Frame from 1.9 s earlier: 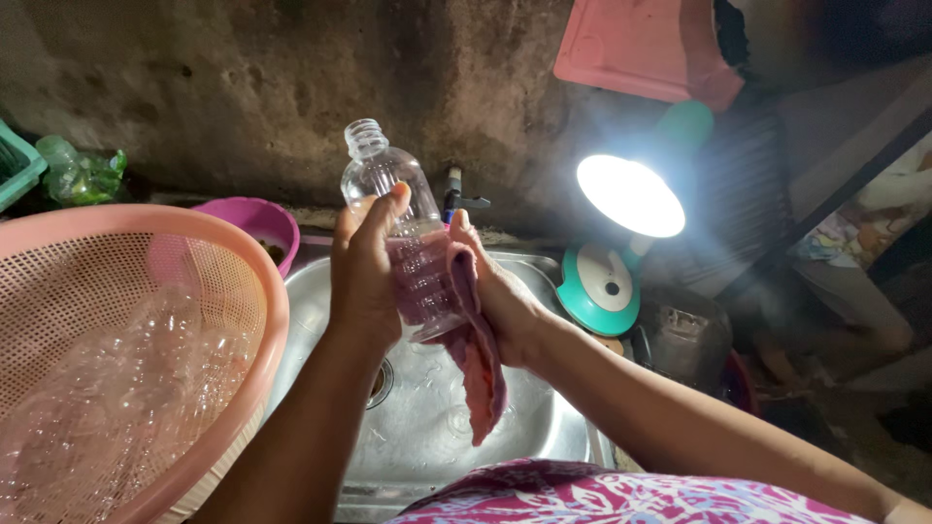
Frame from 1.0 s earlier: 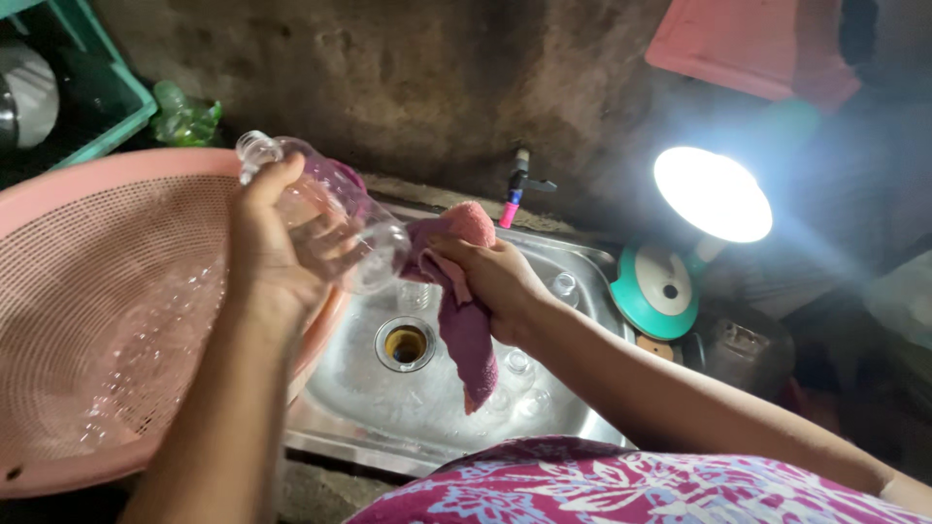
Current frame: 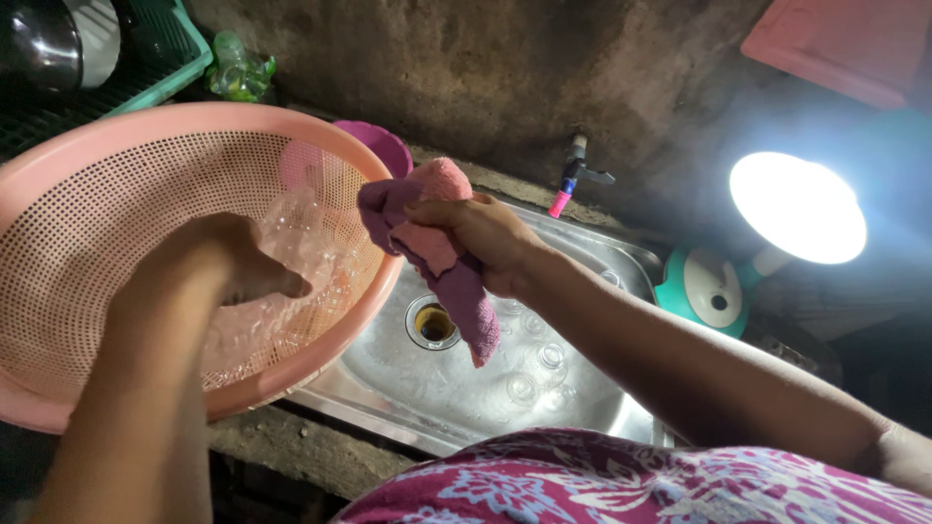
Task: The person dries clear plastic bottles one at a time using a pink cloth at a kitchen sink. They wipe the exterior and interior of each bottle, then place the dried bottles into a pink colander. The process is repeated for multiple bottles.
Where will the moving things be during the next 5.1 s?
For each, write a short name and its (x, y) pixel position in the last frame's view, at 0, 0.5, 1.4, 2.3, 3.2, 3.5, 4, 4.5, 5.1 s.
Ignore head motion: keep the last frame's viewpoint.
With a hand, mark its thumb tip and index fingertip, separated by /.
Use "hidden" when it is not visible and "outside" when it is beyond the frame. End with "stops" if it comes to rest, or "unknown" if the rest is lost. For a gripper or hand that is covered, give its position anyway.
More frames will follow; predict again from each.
pink and purple cloth: (435, 245) (445, 253) (579, 305) (539, 267) (586, 220) (533, 262) (561, 262) (585, 252) (583, 313)
clear plastic bottle: (280, 269) (291, 258) (314, 240) stops
clear plastic bottle: hidden hidden hidden (420, 228) (470, 222) (486, 250) (534, 310) (549, 279) (504, 235)
left hand: (302, 292)/(239, 274) (341, 296)/(296, 285) (479, 275)/(476, 266) (425, 231)/(414, 212) (486, 200)/(481, 206) (507, 174)/(492, 168) (542, 166)/(522, 185) (539, 125)/(535, 144) (448, 119)/(450, 131)
right hand: (415, 208)/(406, 217) (426, 217)/(419, 224) (581, 273)/(573, 271) (537, 235)/(528, 235) (587, 198)/(578, 189) (516, 244)/(538, 164) (570, 172)/(533, 174) (619, 160)/(537, 168) (619, 227)/(533, 226)

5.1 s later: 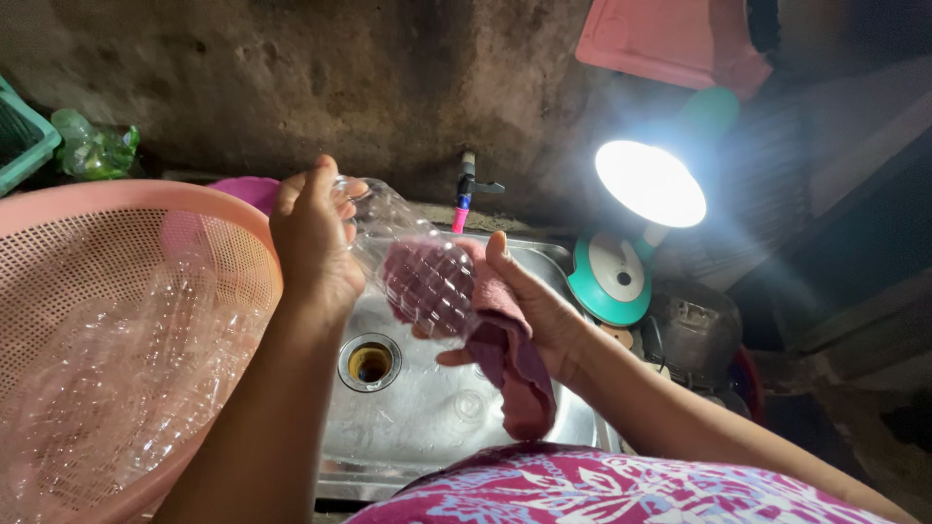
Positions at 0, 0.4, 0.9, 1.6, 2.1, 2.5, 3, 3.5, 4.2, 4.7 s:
pink and purple cloth: (492, 320) (487, 280) (486, 249) (455, 278) (432, 298) (459, 287) (464, 293) (477, 275) (497, 272) (487, 311)
clear plastic bottle: (408, 259) (409, 251) (414, 249) (411, 286) (430, 320) (440, 323) (444, 330) (442, 276) (457, 283) (417, 236)
left hand: (322, 156)/(330, 166) (337, 214)/(353, 227) (352, 241)/(387, 241) (368, 237)/(364, 254) (392, 222)/(384, 238) (407, 232)/(394, 223) (395, 235)/(411, 231) (437, 227)/(437, 232) (478, 248)/(443, 233) (421, 198)/(390, 192)
right hand: (504, 233)/(432, 246) (459, 263)/(446, 201) (463, 231)/(455, 184) (442, 263)/(446, 255) (392, 272)/(411, 226) (436, 217)/(416, 249) (430, 246)/(410, 260) (437, 204)/(434, 209) (480, 165)/(445, 190) (467, 204)/(439, 255)

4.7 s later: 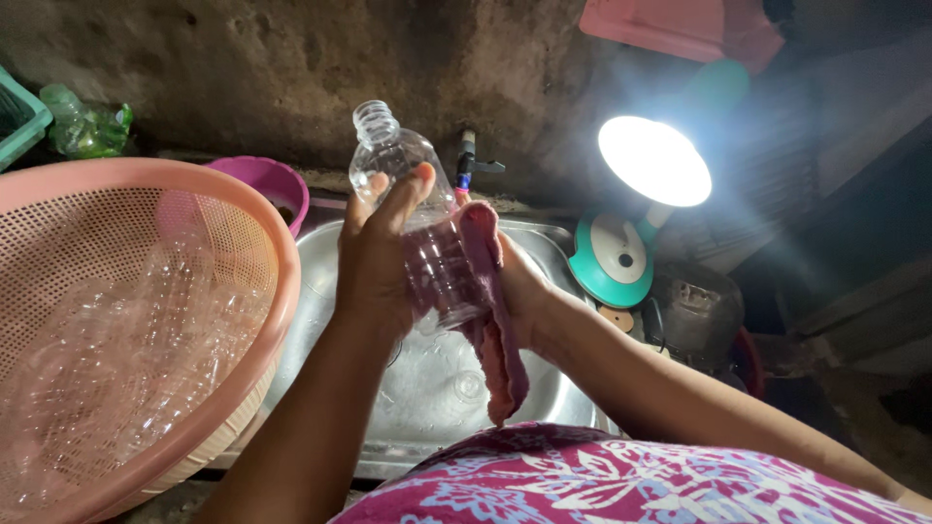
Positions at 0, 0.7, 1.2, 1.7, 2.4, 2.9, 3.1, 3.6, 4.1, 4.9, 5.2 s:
pink and purple cloth: (488, 298) (478, 318) (473, 323) (443, 264) (468, 251) (485, 244) (486, 248) (482, 242) (495, 233) (479, 239) (488, 233)
clear plastic bottle: (415, 221) (392, 175) (379, 186) (372, 219) (437, 280) (449, 291) (449, 292) (441, 281) (454, 284) (440, 294) (443, 293)
left hand: (419, 181)/(387, 176) (439, 158)/(337, 124) (424, 162)/(320, 136) (398, 164)/(331, 189) (417, 212)/(403, 235) (402, 218)/(461, 257) (405, 227)/(455, 262) (493, 318)/(415, 236) (472, 285)/(463, 242) (484, 298)/(427, 251) (447, 260)/(481, 263)
right hand: (466, 189)/(438, 241) (462, 219)/(413, 259) (462, 225)/(428, 285) (435, 229)/(431, 205) (425, 173)/(404, 193) (442, 157)/(398, 192) (443, 172)/(407, 205) (456, 173)/(453, 184) (461, 153)/(422, 187) (454, 173)/(432, 186) (453, 152)/(412, 186)

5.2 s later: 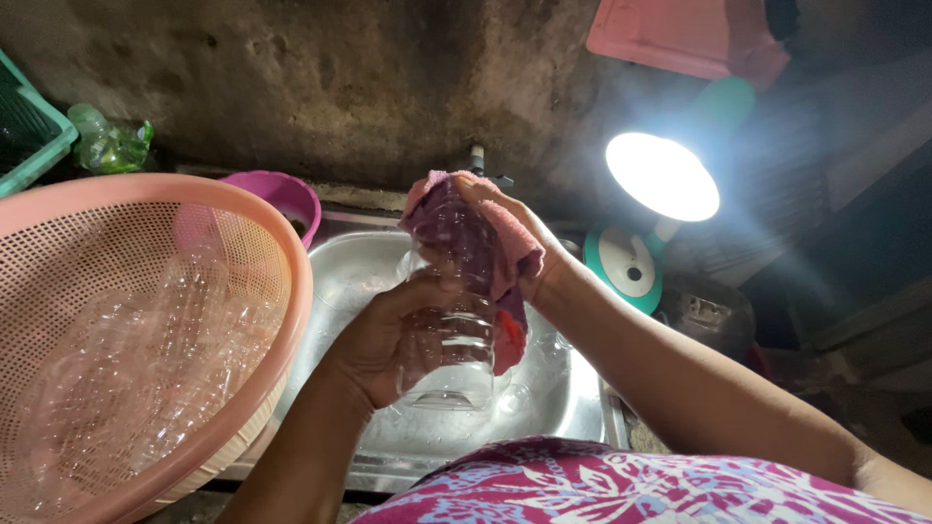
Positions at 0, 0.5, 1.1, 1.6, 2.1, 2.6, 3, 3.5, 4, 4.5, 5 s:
pink and purple cloth: (492, 247) (480, 251) (487, 247) (472, 276) (469, 294) (442, 295) (446, 288) (443, 279) (446, 298) (471, 276) (488, 257)
clear plastic bottle: (449, 306) (428, 295) (457, 291) (434, 278) (426, 279) (410, 287) (411, 290) (410, 291) (400, 278) (430, 269) (453, 271)
left hand: (452, 274)/(486, 276) (481, 298)/(411, 256) (494, 250)/(433, 258) (445, 240)/(403, 256) (433, 235)/(446, 253) (396, 224)/(444, 245) (396, 228)/(438, 245) (404, 233)/(443, 248) (376, 227)/(424, 248) (411, 216)/(421, 247) (420, 228)/(469, 258)
right hand: (458, 169)/(418, 202) (460, 186)/(447, 191) (492, 168)/(468, 194) (460, 195)/(429, 198) (458, 231)/(443, 230) (426, 261)/(430, 206) (428, 326)/(424, 252) (427, 303)/(435, 251) (400, 275)/(410, 242) (429, 206)/(416, 238) (485, 148)/(442, 176)

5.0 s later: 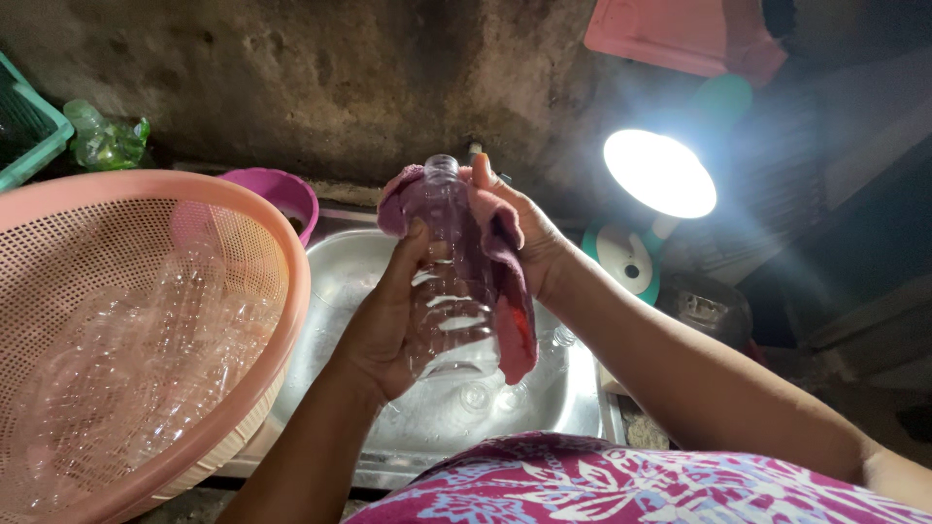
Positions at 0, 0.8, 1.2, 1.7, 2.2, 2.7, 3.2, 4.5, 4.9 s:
pink and purple cloth: (484, 255) (489, 254) (497, 229) (402, 243) (425, 256) (420, 267) (420, 256) (436, 270) (415, 229)
clear plastic bottle: (449, 269) (440, 302) (397, 266) (389, 278) (398, 277) stops
left hand: (415, 226)/(464, 256) (441, 253)/(466, 277) (338, 235)/(393, 264) (347, 242)/(402, 208) (355, 250)/(403, 230) (374, 240)/(421, 236) (361, 248)/(417, 224) (362, 226)/(416, 230) (366, 221)/(419, 229)
right hand: (480, 146)/(438, 173) (487, 174)/(467, 188) (511, 138)/(471, 164) (425, 296)/(395, 231) (433, 311)/(423, 258) (434, 306)/(417, 290) (433, 306)/(409, 264) (450, 270)/(447, 253) (427, 314)/(419, 277)

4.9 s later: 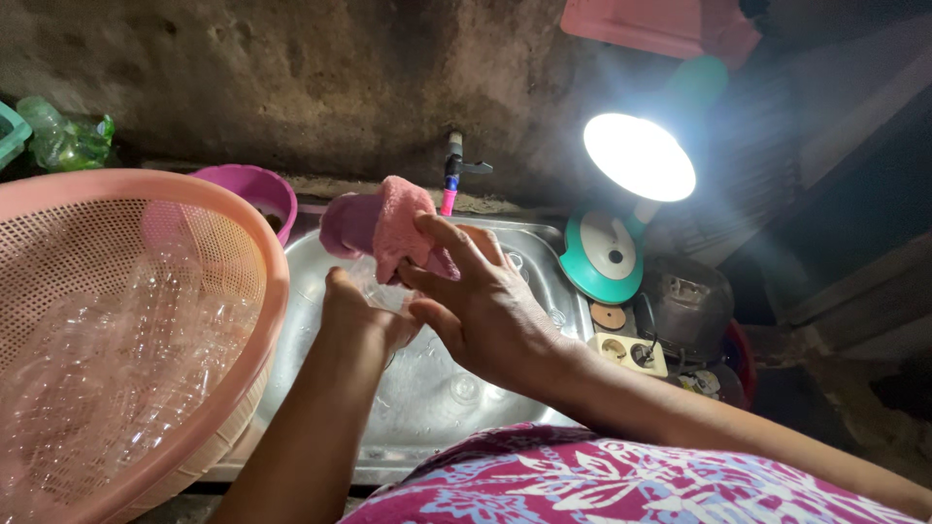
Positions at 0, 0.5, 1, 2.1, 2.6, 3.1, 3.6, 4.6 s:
pink and purple cloth: (393, 229) (390, 225) (404, 200) (429, 209) (250, 207) (183, 363) stops
clear plastic bottle: (382, 284) (382, 278) (381, 255) (307, 202) (60, 305) (54, 407) stops
left hand: (347, 219)/(403, 225) (343, 228)/(390, 245) (342, 200)/(382, 225) (334, 167)/(318, 188) (118, 272)/(55, 291) (175, 229)/(48, 195) (425, 191)/(334, 90) (356, 237)/(321, 214)
right hand: (412, 314)/(402, 276) (436, 293)/(412, 279) (447, 264)/(417, 258) (485, 179)/(469, 181) (303, 149)/(281, 155) (311, 242)/(310, 145) (426, 207)/(460, 94) (425, 221)/(430, 180)

